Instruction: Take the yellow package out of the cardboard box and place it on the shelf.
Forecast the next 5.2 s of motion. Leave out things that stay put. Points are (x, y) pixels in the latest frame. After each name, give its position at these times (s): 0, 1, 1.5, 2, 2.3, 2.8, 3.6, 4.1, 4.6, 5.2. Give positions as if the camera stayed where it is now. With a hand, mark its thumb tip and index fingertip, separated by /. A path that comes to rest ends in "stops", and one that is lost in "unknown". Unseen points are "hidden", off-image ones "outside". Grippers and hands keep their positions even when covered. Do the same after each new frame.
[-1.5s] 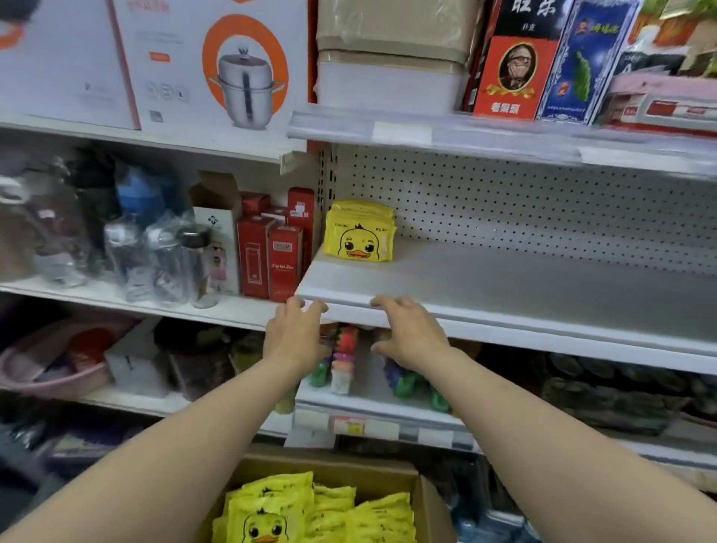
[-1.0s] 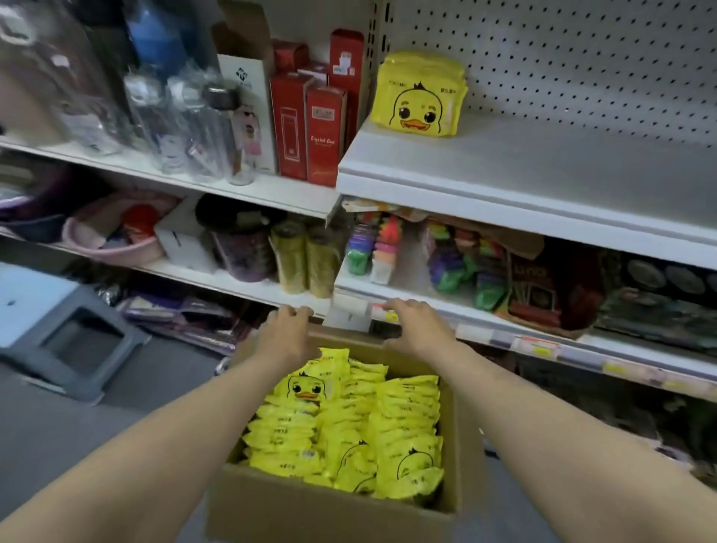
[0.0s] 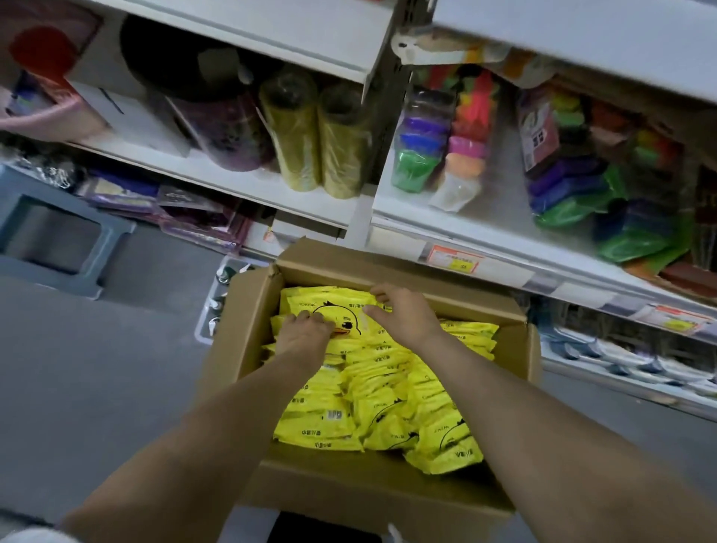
yellow duck wipes pack: (319, 349) (299, 387) (406, 400) outside outside outside outside outside stops
yellow duck wipes pack: (338, 312) (364, 337) (477, 390) outside outside hidden outside outside outside outside
left hand: (319, 351)/(328, 324) (315, 392)/(300, 371) (440, 439)/(402, 358) outside unknown
right hand: (362, 307)/(371, 293) (375, 338)/(390, 363) (463, 411)/(474, 379) outside outside outside outside outside outside (479, 392)/(492, 339)

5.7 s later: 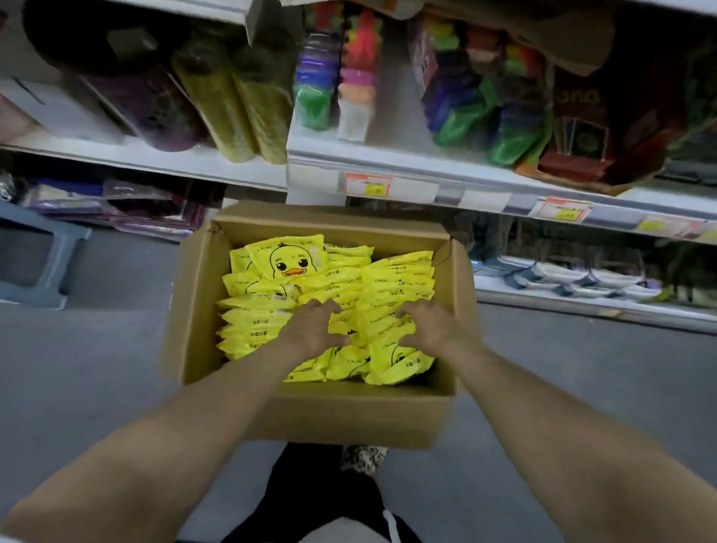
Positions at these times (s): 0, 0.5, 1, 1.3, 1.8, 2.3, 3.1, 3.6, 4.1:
yellow duck wipes pack: (389, 334) (388, 339) (407, 298) (454, 294) (473, 297) (517, 275) (625, 126) (624, 60) (601, 40)
yellow duck wipes pack: hidden hidden (406, 346) (406, 346) (417, 339) (403, 306) outside outside outside
left hand: (350, 342)/(338, 310) (347, 336)/(336, 309) (369, 351)/(350, 323) (409, 372)/(390, 341) (415, 376)/(407, 345) (406, 285)/(393, 259) outside outside outside
right hand: (398, 341)/(398, 312) (409, 344)/(401, 325) (409, 298)/(419, 283) (455, 305)/(455, 285) (479, 307)/(481, 301) (523, 282)/(526, 277) (653, 115)/(640, 102) (653, 17)/(653, 4) outside

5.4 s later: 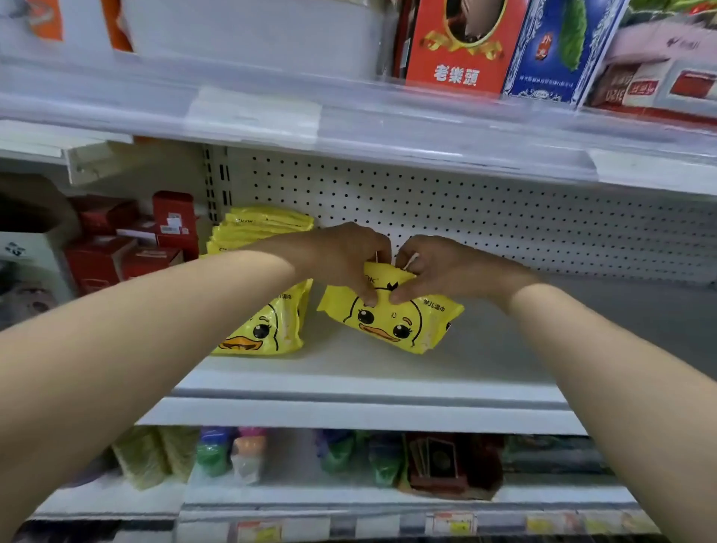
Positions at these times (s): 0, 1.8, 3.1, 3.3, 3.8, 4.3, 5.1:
yellow duck wipes pack: (390, 310) (343, 242) hidden hidden hidden hidden hidden
left hand: (379, 305)/(386, 269) (344, 227)/(325, 194) outside outside outside outside outside
right hand: (387, 302)/(392, 269) (378, 233)/(385, 226) outside outside outside outside outside

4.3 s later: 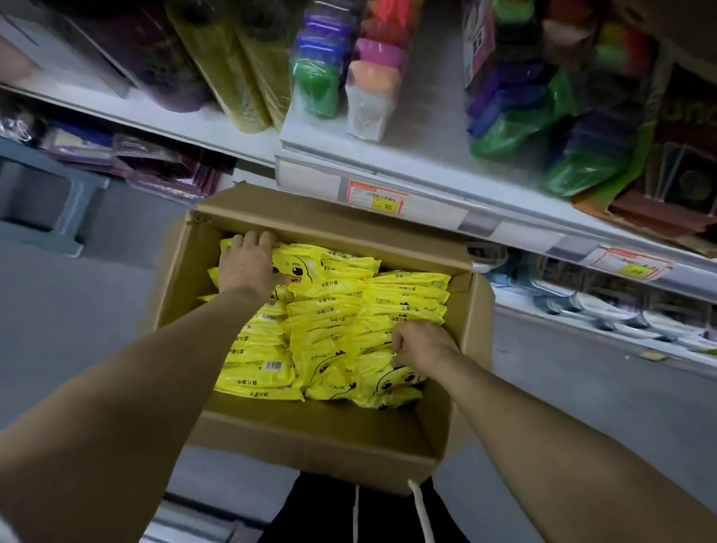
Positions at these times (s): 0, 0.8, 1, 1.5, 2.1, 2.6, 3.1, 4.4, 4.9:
yellow duck wipes pack: (286, 269) (291, 296) (295, 312) (288, 329) (285, 340) (330, 309) hidden outside outside
yellow duck wipes pack: (389, 378) (386, 385) (386, 384) (382, 383) (387, 393) (470, 389) hidden hidden hidden
left hand: (291, 278)/(269, 243) (291, 289)/(285, 269) (294, 299)/(284, 275) (283, 317)/(271, 298) (274, 317)/(261, 290) (327, 364)/(325, 286) unknown
right hand: (391, 365)/(394, 349) (386, 375)/(389, 353) (388, 380)/(391, 352) (397, 392)/(396, 356) (382, 379)/(399, 347) (461, 419)/(479, 376) unknown

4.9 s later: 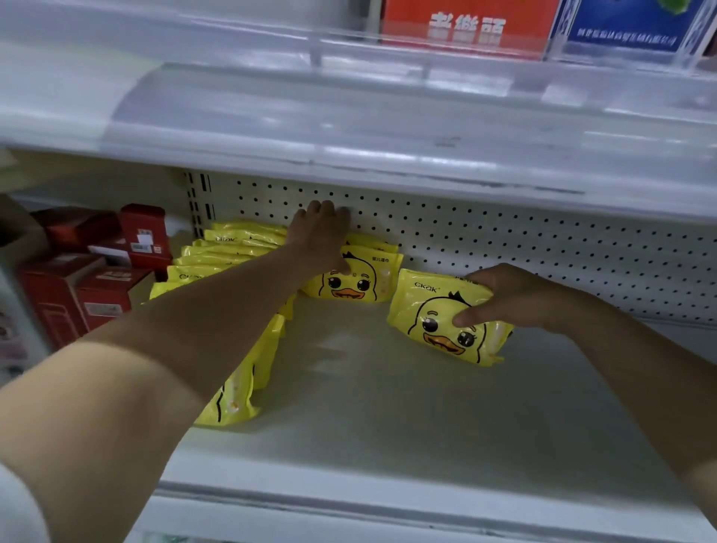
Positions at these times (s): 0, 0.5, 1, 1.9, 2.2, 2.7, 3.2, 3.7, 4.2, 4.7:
yellow duck wipes pack: (353, 274) (330, 251) hidden hidden hidden hidden hidden hidden hidden hidden
yellow duck wipes pack: (448, 318) (363, 291) (345, 276) (368, 259) stops
left hand: (350, 272)/(338, 218) (325, 264)/(299, 212) (296, 302)/(278, 236) outside outside outside outside outside outside outside
right hand: (452, 327)/(453, 309) (362, 297)/(368, 262) (345, 296)/(363, 248) outside outside outside outside outside outside outside

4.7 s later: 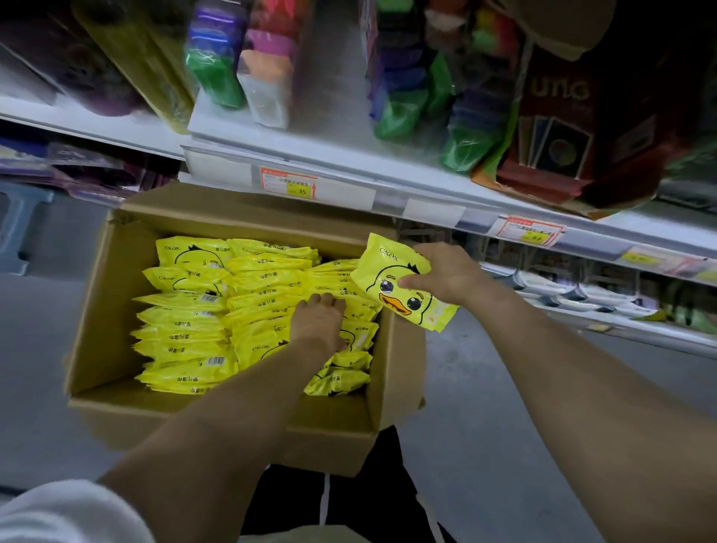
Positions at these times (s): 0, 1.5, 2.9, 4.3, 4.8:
yellow duck wipes pack: (403, 283) outside outside hidden hidden
yellow duck wipes pack: (350, 334) outside outside hidden hidden
left hand: (343, 344)/(335, 305) (384, 42)/outside outside unknown
right hand: (398, 283)/(402, 263) outside unknown

